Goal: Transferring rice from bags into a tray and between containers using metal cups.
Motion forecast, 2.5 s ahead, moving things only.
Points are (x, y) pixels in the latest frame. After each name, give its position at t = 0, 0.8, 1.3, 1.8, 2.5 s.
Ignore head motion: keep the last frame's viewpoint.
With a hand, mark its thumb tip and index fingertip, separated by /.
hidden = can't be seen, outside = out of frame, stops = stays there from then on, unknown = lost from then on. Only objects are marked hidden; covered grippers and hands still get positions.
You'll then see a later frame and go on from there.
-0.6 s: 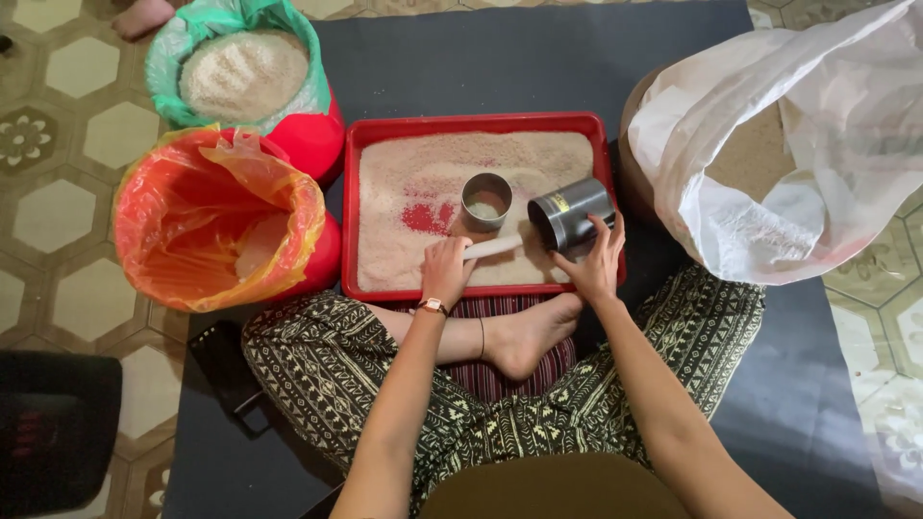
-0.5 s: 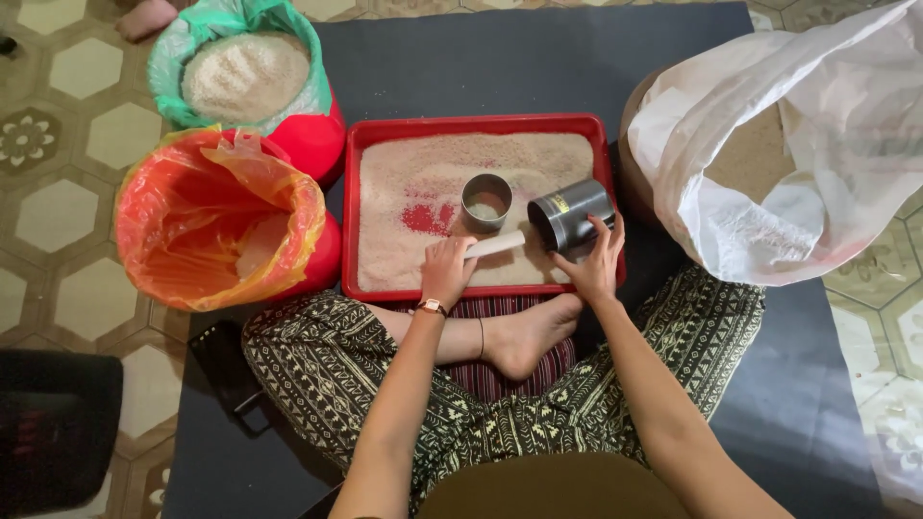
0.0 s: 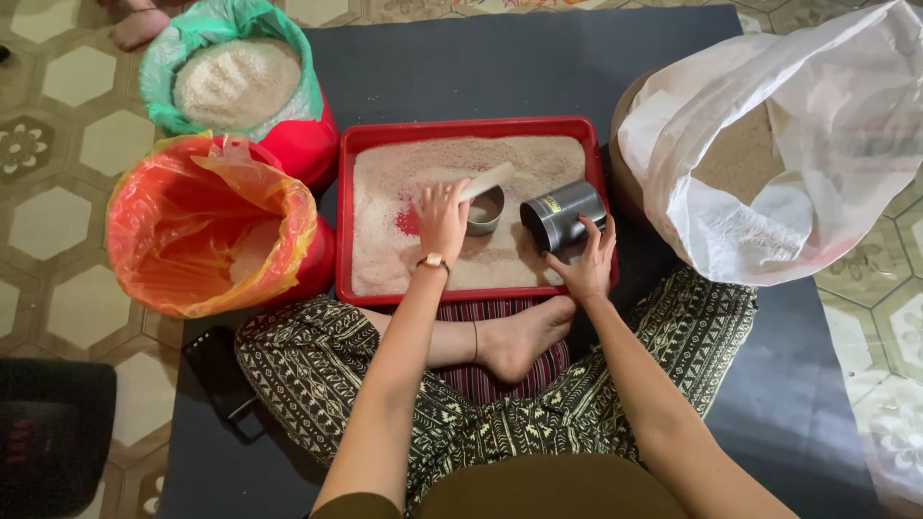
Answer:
small steel cup: (482, 208) (482, 208) (463, 205) (377, 225) (138, 320)
white leveling stick: (479, 185) (489, 250) stops
left hand: (468, 196)/(468, 179) (484, 238)/(475, 209) (473, 226)/(457, 221) (397, 251)/(346, 250) (156, 301)/(63, 325)

